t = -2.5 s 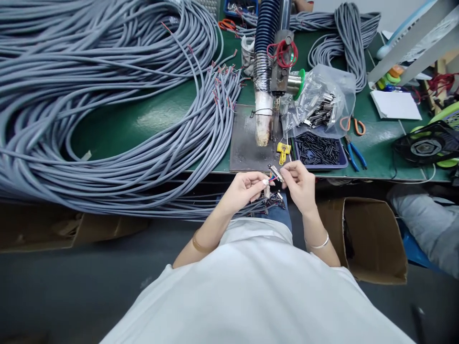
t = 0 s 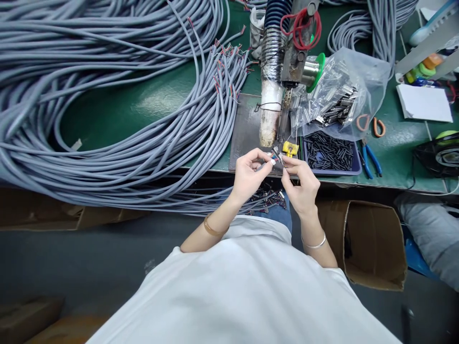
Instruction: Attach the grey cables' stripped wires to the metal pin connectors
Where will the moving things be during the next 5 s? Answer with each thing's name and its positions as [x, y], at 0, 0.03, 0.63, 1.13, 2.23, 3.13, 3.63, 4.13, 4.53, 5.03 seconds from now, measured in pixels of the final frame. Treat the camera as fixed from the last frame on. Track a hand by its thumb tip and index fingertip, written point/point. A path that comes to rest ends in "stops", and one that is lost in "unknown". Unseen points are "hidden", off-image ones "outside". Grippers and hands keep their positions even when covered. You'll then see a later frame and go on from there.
grey cable with metal connector: [275, 159] [275, 158] [276, 153] [277, 157] [281, 167] [289, 181] [304, 208] [283, 176] [286, 176] [287, 175]
thin solder wire: [296, 137] [296, 136] [294, 134] [294, 132] [291, 134] [302, 151] [304, 150] stops
left hand: [276, 161]/[271, 165] [276, 161]/[271, 164] [275, 158]/[270, 161] [276, 160]/[271, 163] [277, 171]/[274, 172] [279, 193]/[280, 196] [292, 215]/[296, 216] [281, 180]/[279, 180] [280, 182]/[281, 183] [280, 183]/[280, 185]
right hand: [285, 172]/[283, 176] [285, 171]/[283, 175] [284, 168]/[280, 169] [284, 168]/[282, 171] [295, 171]/[293, 170] [300, 177]/[301, 178] [321, 152]/[326, 157] [299, 177]/[296, 177] [296, 174]/[294, 178] [290, 177]/[290, 183]

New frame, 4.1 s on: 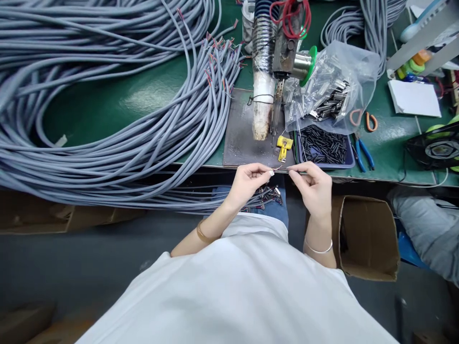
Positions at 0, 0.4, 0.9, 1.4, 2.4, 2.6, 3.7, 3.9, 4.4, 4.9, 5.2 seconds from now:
grey cable with metal connector: [278, 170] [281, 170] [281, 169] [278, 172] [276, 170] [274, 172] [267, 159] [268, 158] [269, 155] [269, 148] [269, 147]
thin solder wire: [301, 141] [301, 142] [301, 141] [298, 144] [297, 140] [297, 140] [298, 143] [302, 148] [288, 131] [284, 127] [283, 125]
left hand: [276, 173]/[274, 174] [275, 176]/[276, 177] [274, 177]/[275, 179] [277, 181]/[273, 177] [271, 175]/[271, 173] [271, 178]/[268, 178] [269, 165]/[258, 167] [269, 165]/[258, 166] [267, 163]/[265, 166] [265, 154]/[263, 158] [266, 154]/[263, 157]
right hand: [293, 170]/[291, 171] [291, 167]/[288, 172] [285, 170]/[285, 177] [277, 173]/[283, 181] [285, 170]/[285, 161] [279, 172]/[277, 176] [312, 167]/[312, 161] [306, 174]/[307, 164] [280, 165]/[283, 168] [278, 157]/[281, 159] [279, 154]/[279, 156]

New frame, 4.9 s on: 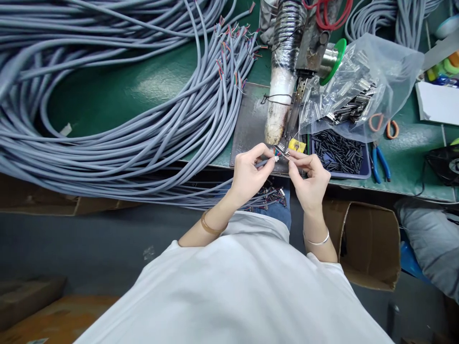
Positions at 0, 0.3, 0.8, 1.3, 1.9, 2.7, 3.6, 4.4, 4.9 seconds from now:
grey cable with metal connector: [280, 153] [281, 152] [278, 155] [280, 152] [280, 153] [280, 151] [281, 151] [281, 155] [279, 199]
thin solder wire: [299, 132] [299, 130] [299, 130] [300, 128] [300, 128] [300, 126] [300, 126] [300, 128] [316, 148]
left hand: [276, 159]/[273, 163] [277, 159]/[274, 162] [278, 161]/[272, 163] [278, 159]/[273, 162] [280, 160]/[273, 164] [281, 159]/[275, 162] [280, 158]/[274, 161] [279, 163]/[274, 166] [277, 204]/[276, 207]
right hand: [289, 163]/[292, 166] [291, 161]/[290, 162] [288, 164]/[286, 164] [289, 160]/[285, 160] [288, 162]/[285, 162] [287, 160]/[284, 159] [289, 160]/[288, 161] [289, 166]/[288, 166] [331, 171]/[333, 173]

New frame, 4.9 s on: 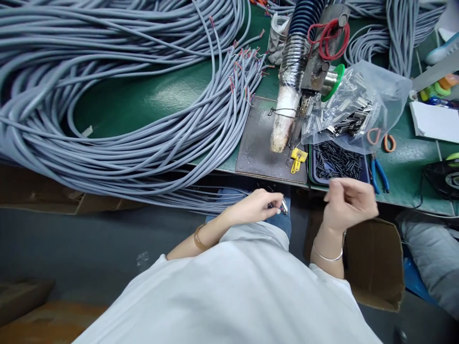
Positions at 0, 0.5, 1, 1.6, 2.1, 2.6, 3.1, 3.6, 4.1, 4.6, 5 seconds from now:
grey cable with stripped wires: hidden hidden [195, 138] [277, 188] [273, 179] [280, 182] [271, 175] [272, 177] [280, 181] [281, 182] [276, 177]
metal pin connector: hidden hidden hidden hidden [337, 153] [295, 180] [290, 177] [292, 184] [301, 176] [293, 177] [296, 173]
thin solder wire: [317, 157] [304, 147] [337, 135] [338, 137] [339, 138] [317, 148] [366, 191] [304, 167] [304, 151] stops
left hand: [279, 210]/[278, 212] [227, 143]/[225, 140] [203, 153]/[204, 145] [282, 191]/[282, 191] [281, 183]/[271, 183] [293, 187]/[290, 179] [286, 180]/[284, 176] [286, 184]/[285, 181] [290, 181]/[281, 185] [290, 184]/[282, 187] [285, 178]/[278, 182]
right hand: [332, 178]/[333, 181] [304, 179]/[305, 181] [347, 154]/[348, 156] [327, 134]/[331, 134] [347, 152]/[355, 154] [300, 172]/[307, 175] [410, 231]/[410, 231] [307, 190]/[311, 192] [310, 181]/[314, 187] [301, 182]/[305, 187] [300, 182]/[302, 185]

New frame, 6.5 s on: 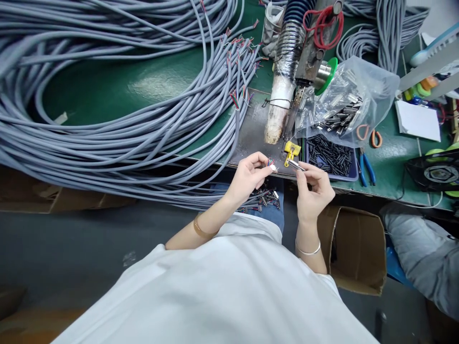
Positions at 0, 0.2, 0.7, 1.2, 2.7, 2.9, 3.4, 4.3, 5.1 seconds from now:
grey cable with stripped wires: [270, 165] [271, 163] [272, 156] [273, 155] [272, 160] [273, 163] [273, 171] [271, 174] [272, 166]
metal pin connector: [296, 165] [285, 164] [285, 157] [285, 156] [283, 158] [284, 160] [280, 168] [280, 172] [281, 163]
thin solder wire: [299, 141] [293, 141] [297, 134] [296, 132] [297, 132] [297, 133] [307, 147] [297, 143] [297, 139]
left hand: [277, 167]/[268, 168] [279, 165]/[270, 168] [282, 157]/[272, 161] [281, 157]/[273, 160] [280, 162]/[273, 164] [281, 165]/[276, 166] [278, 176]/[279, 165] [280, 177]/[272, 176] [279, 166]/[270, 169]
right hand: [300, 172]/[302, 176] [293, 171]/[294, 174] [290, 166]/[292, 173] [289, 166]/[290, 172] [288, 166]/[289, 172] [288, 167]/[288, 171] [304, 171]/[300, 173] [297, 176]/[296, 173] [286, 172]/[287, 175]

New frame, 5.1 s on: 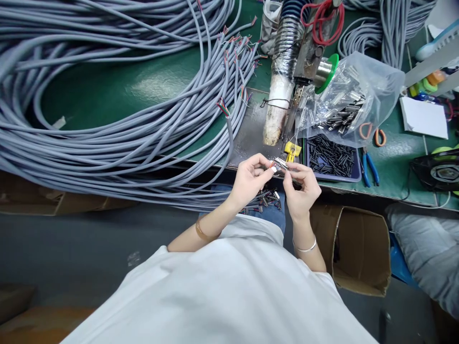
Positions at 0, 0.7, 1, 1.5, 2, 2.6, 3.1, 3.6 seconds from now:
grey cable with stripped wires: [272, 168] [271, 158] [271, 159] [271, 158] [272, 160] [271, 158] [271, 161] [276, 171]
metal pin connector: [281, 164] [281, 155] [280, 157] [281, 155] [281, 156] [280, 155] [278, 158] [282, 167]
left hand: [279, 168]/[270, 171] [277, 157]/[272, 162] [276, 159]/[272, 163] [278, 158]/[273, 161] [277, 160]/[272, 162] [278, 157]/[271, 162] [277, 161]/[272, 163] [283, 172]/[273, 174]
right hand: [286, 174]/[287, 177] [286, 167]/[285, 168] [283, 171]/[284, 173] [284, 166]/[284, 167] [285, 168]/[286, 171] [283, 167]/[284, 168] [285, 166]/[286, 168] [285, 174]/[285, 175]

